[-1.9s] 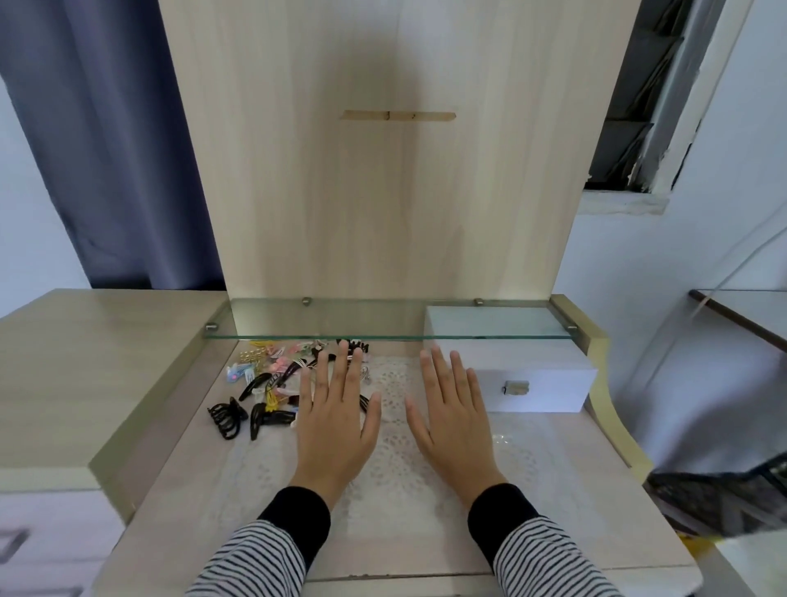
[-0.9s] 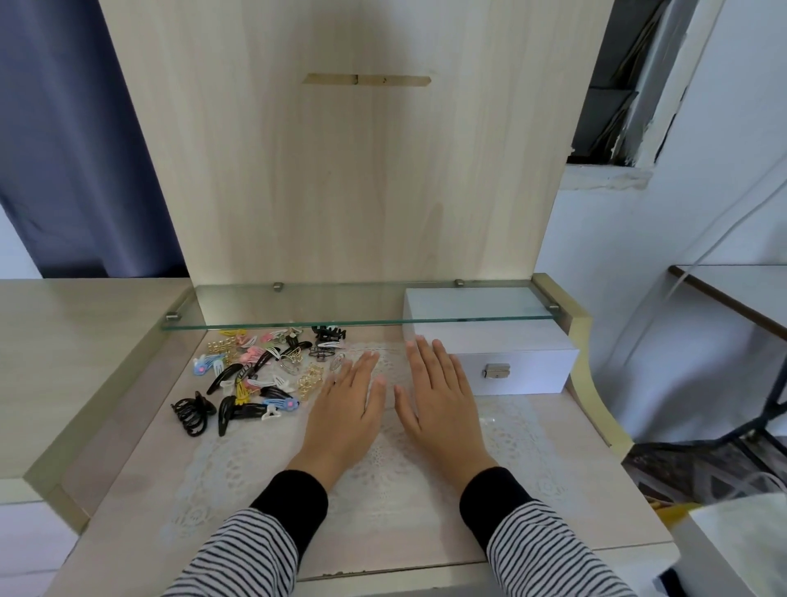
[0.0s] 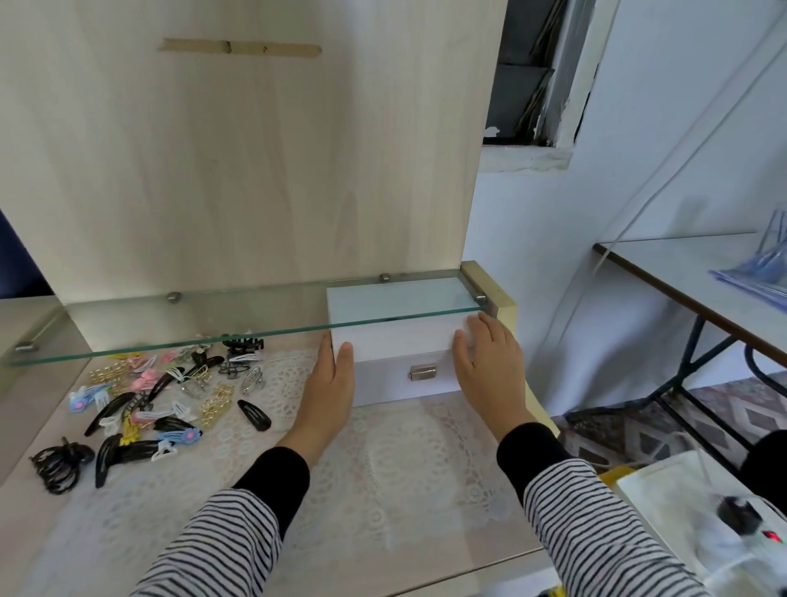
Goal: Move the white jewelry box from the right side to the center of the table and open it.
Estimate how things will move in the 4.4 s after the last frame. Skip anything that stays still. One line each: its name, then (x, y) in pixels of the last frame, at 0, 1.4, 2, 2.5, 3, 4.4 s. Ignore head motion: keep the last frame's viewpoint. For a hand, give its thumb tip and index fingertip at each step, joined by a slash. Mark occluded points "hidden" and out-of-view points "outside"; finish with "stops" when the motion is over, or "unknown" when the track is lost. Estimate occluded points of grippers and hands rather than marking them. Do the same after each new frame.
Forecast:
white jewelry box: (406, 345) (409, 341) (408, 343) (404, 355) (404, 367) (404, 432)
left hand: (346, 341)/(333, 324) (340, 340)/(341, 330) (333, 340)/(347, 337) (316, 351)/(335, 356) (329, 347)/(330, 335) (316, 387)/(308, 365)
right hand: (462, 331)/(470, 320) (470, 326)/(473, 311) (472, 324)/(472, 332) (473, 331)/(476, 335) (476, 339)/(475, 344) (489, 382)/(489, 382)

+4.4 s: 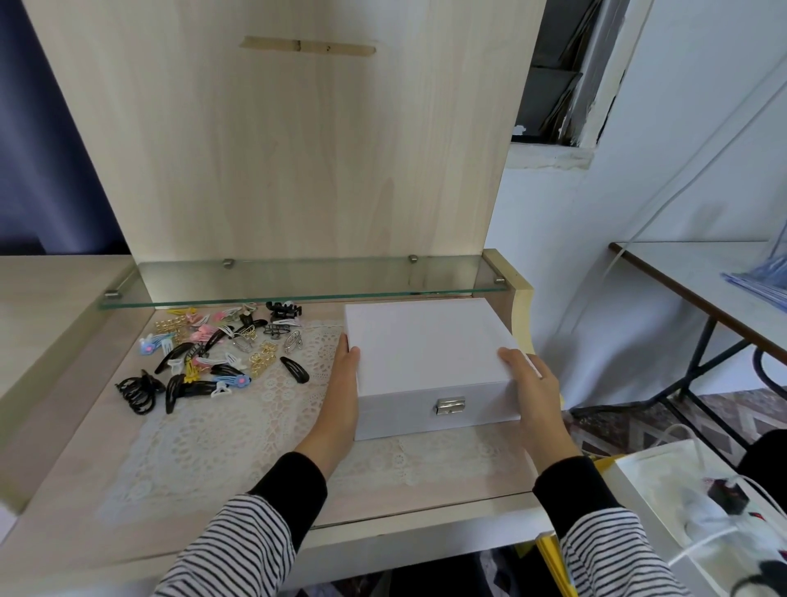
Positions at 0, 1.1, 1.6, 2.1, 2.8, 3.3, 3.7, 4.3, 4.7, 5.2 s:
left hand: (355, 343)/(345, 327) (358, 350)/(344, 326) (392, 389)/(392, 353) (398, 404)/(404, 356) (389, 413)/(402, 346) (389, 410)/(404, 345) (388, 408)/(405, 348) (388, 403)/(405, 345) (388, 353)/(400, 310) (384, 313)/(382, 294)
right hand: (504, 349)/(504, 352) (517, 349)/(509, 355) (512, 358)/(531, 349) (461, 391)/(503, 398) (439, 407)/(472, 416) (440, 405)/(468, 414) (439, 404)/(468, 413) (440, 404)/(468, 413) (439, 407)/(471, 413) (505, 321)/(522, 309)

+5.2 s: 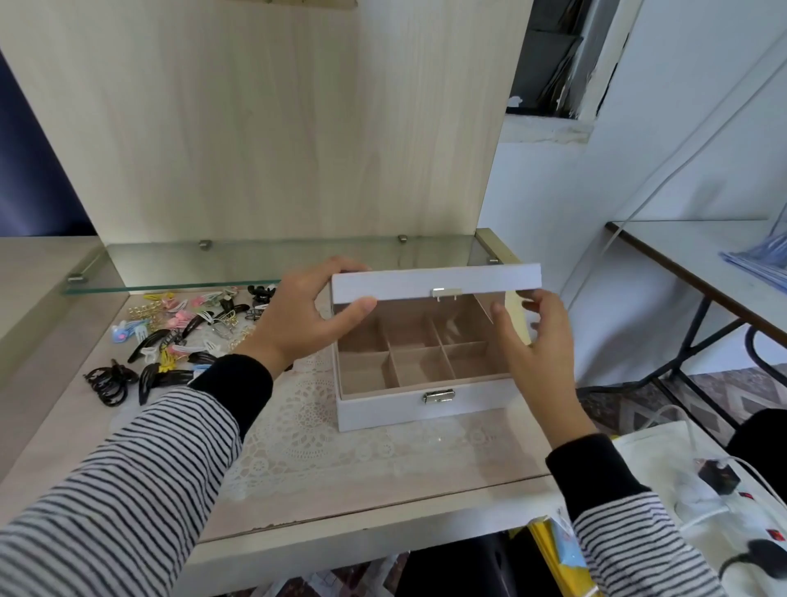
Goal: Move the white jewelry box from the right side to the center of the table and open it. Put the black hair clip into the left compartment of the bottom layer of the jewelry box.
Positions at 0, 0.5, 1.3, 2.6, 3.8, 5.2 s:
white jewelry box: (430, 352) (430, 342) (429, 345) (429, 347) (423, 346) (432, 334)
left hand: (368, 297)/(366, 276) (363, 269)/(362, 254) (329, 290)/(336, 284) (338, 281)/(346, 304) (330, 285)/(327, 258) (190, 368)/(191, 343)
right hand: (498, 304)/(516, 292) (507, 261)/(499, 248) (487, 256)/(474, 252) (486, 256)/(488, 262) (494, 274)/(491, 255) (283, 298)/(282, 272)

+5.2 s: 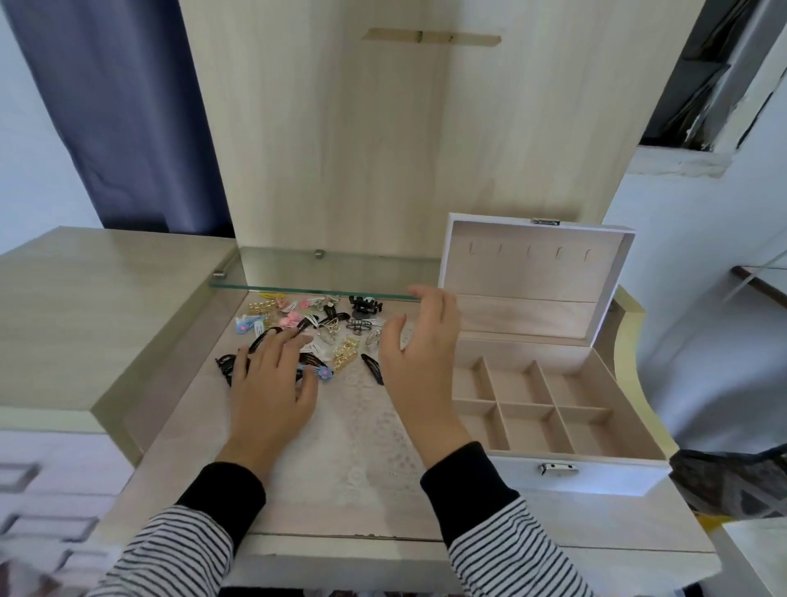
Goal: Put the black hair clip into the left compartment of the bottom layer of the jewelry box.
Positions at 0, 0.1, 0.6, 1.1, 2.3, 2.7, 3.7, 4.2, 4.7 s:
black snap hair clip: (373, 368) (373, 368) (373, 368) (372, 364) (368, 359) (379, 317) (491, 423) (494, 436) (490, 441)
black snap hair clip: (263, 374) (263, 374) (263, 374) (259, 373) (255, 359) (318, 319) (481, 378) (474, 425) (471, 435)
left hand: (304, 368)/(304, 344) (294, 370)/(295, 350) (264, 373)/(256, 357) (262, 374)/(252, 375) (265, 353)/(265, 352) (306, 331)/(313, 318) (483, 373)/(485, 374) (481, 391)/(476, 394) (483, 388)/(474, 387)
right hand: (403, 316)/(406, 291) (379, 322)/(382, 298) (363, 369)/(376, 351) (375, 373)/(386, 371) (363, 366)/(367, 360) (382, 318)/(378, 321) (485, 396)/(485, 392) (483, 410)/(481, 404) (478, 400)/(479, 398)

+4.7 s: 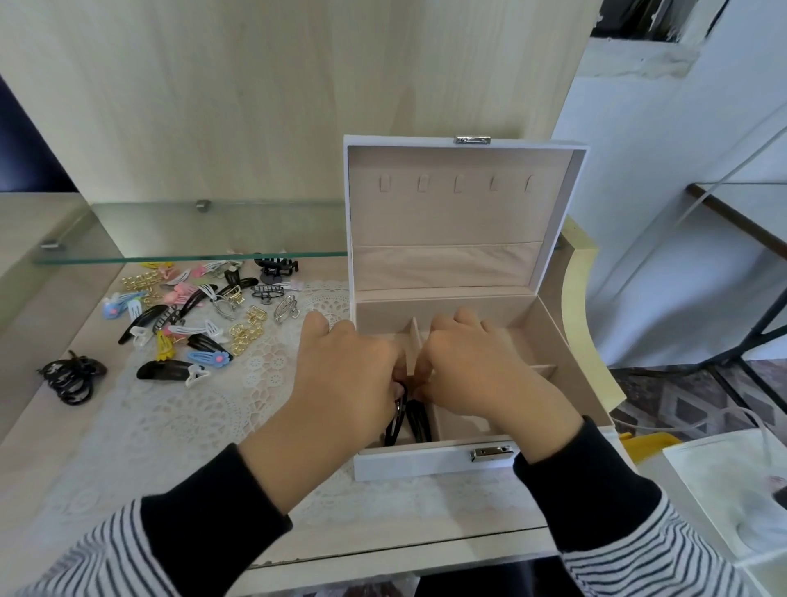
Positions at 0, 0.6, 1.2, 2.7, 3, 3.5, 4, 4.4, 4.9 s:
black snap hair clip: (162, 373) (162, 373) (162, 373) (162, 373) (162, 373) (165, 372) (169, 373) (186, 372) (190, 340)
black snap hair clip: (168, 366) (168, 366) (168, 366) (168, 366) (168, 366) (200, 366) (187, 376) (193, 345) (201, 297)
left hand: (407, 362)/(399, 360) (389, 397)/(388, 389) (413, 412)/(388, 391) (147, 368)/(144, 367) (157, 369)/(150, 370) (166, 371)/(167, 364) (162, 371)/(154, 368) (169, 372)/(156, 369) (154, 347)/(152, 350)
right hand: (403, 375)/(407, 370) (408, 390)/(408, 369) (409, 369)/(411, 369) (221, 355)/(226, 343) (229, 357)/(230, 350) (176, 349)/(187, 346) (190, 353)/(189, 357) (201, 339)/(200, 341) (219, 297)/(208, 300)

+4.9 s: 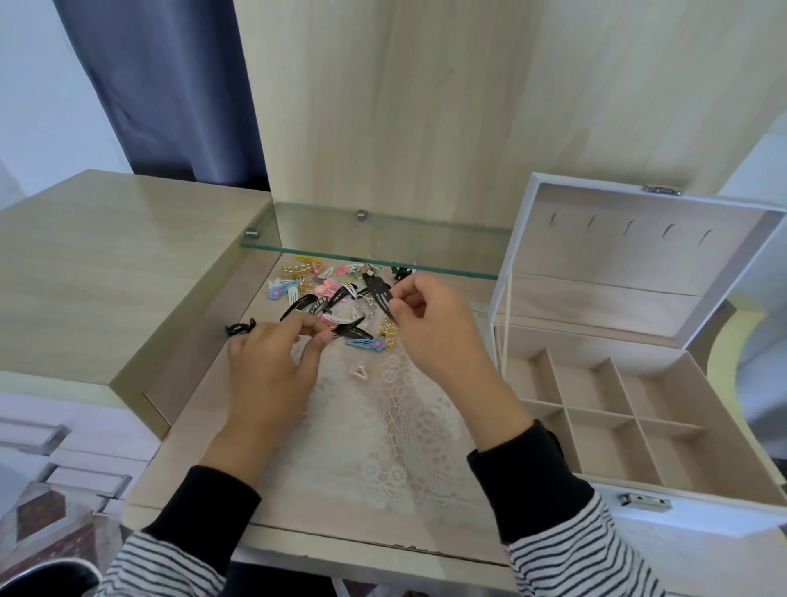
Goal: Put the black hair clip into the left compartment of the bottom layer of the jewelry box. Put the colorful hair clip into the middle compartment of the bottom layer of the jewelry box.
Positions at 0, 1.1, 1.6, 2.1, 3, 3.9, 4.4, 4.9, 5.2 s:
black snap hair clip: (352, 331) (534, 430) (525, 428) (521, 441) (515, 447) stops
black snap hair clip: (381, 297) (547, 413) (533, 441) (526, 447) stops
left hand: (326, 331)/(324, 333) (551, 389)/(551, 395) (557, 378)/(537, 376) (548, 381)/(530, 382) (517, 409)/(509, 402) (473, 330)/(485, 329) (325, 338)/(328, 321) (328, 344)/(326, 327) (331, 345)/(326, 334)
right hand: (395, 299)/(388, 300) (548, 397)/(548, 386) (530, 413)/(538, 405) (523, 411)/(523, 406) (545, 398)/(541, 399) (530, 348)/(520, 334) (406, 327)/(400, 296) (379, 347)/(378, 327) (379, 352)/(377, 340)

